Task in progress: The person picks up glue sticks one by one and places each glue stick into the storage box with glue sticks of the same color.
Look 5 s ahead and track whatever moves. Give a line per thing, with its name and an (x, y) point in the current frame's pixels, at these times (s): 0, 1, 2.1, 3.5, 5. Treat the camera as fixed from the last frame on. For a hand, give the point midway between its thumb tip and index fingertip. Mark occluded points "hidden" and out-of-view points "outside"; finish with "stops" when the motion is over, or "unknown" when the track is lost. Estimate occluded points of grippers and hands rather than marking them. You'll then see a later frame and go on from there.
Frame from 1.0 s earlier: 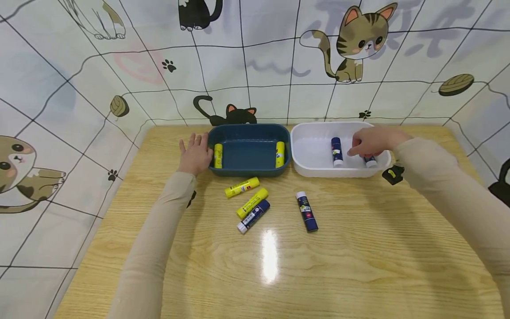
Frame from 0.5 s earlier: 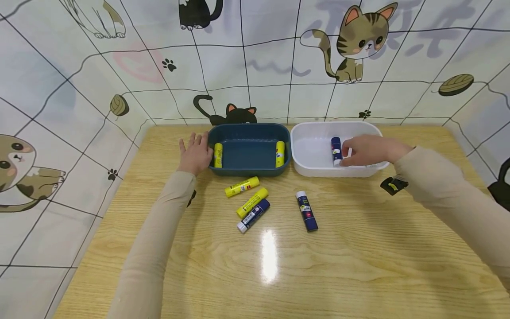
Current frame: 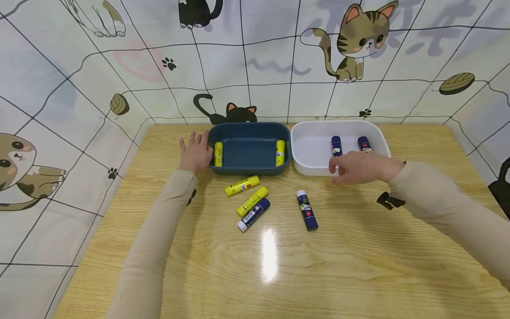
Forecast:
dark blue glue stick: (307, 210) (307, 210) (303, 215) (326, 163) (352, 138)
right hand: (335, 180) (308, 209) (307, 216) (328, 169) (352, 137)

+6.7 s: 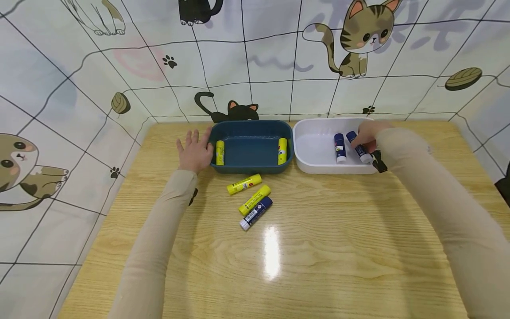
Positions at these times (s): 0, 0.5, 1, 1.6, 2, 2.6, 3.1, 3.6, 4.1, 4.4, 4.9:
dark blue glue stick: (256, 214) (256, 214) (256, 214) (256, 214) (256, 214) (256, 214) (256, 214) (256, 214) (251, 220) stops
right hand: (360, 145) (361, 147) (350, 150) (337, 154) (325, 159) (308, 184) (290, 204) (273, 210) (258, 218) (253, 218) (252, 213)

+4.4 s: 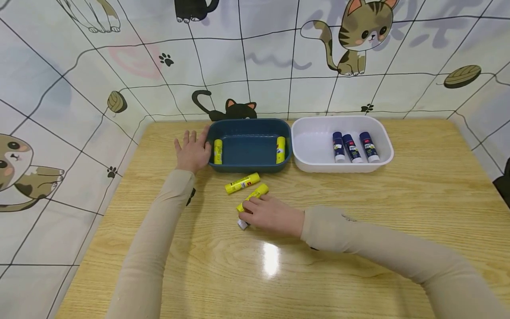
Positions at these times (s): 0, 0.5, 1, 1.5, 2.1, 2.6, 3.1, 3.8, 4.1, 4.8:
dark blue glue stick: (245, 222) (247, 220) (258, 218) (272, 212) (289, 196) (309, 184) (320, 181) (329, 135) (326, 131) (321, 139)
right hand: (251, 218) (250, 212) (261, 210) (278, 203) (297, 190) (314, 177) (324, 172) (326, 155) (325, 149) (323, 156)

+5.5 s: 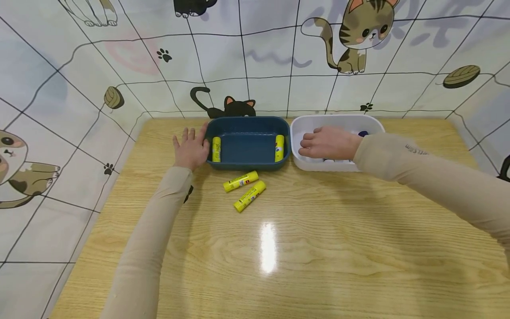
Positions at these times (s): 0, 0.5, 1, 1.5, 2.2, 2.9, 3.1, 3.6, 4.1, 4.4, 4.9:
yellow glue stick: (249, 196) (249, 196) (249, 196) (249, 196) (246, 201) (249, 204) (252, 205) (254, 197) (261, 188) (269, 183) (269, 169)
right hand: (315, 150) (301, 160) (281, 183) (261, 194) (250, 195) (254, 197) (258, 197) (260, 189) (269, 180) (274, 176) (275, 162)

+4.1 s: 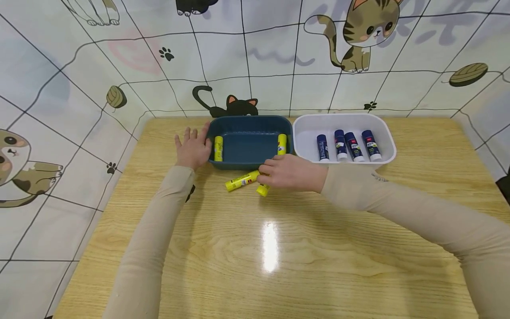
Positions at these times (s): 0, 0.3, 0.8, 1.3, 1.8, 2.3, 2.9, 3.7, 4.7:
yellow glue stick: (264, 188) (271, 183) (272, 169) (271, 156) (270, 152) (268, 156) (273, 148) stops
right hand: (271, 180) (277, 176) (278, 162) (278, 150) (272, 148) (272, 152) (266, 150) (259, 133) (243, 170)

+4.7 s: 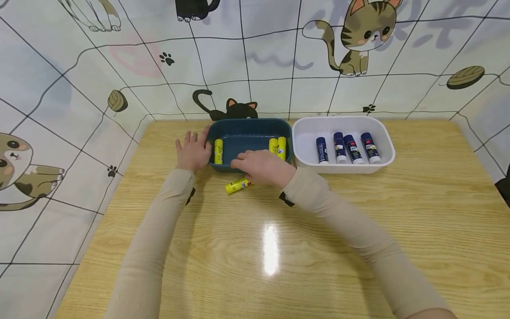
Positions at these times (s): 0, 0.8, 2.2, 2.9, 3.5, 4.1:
yellow glue stick: (241, 185) (235, 188) (222, 196) (240, 170) (239, 159) (249, 154)
right hand: (242, 172) (235, 185) (227, 193) (245, 170) (245, 157) (252, 154)

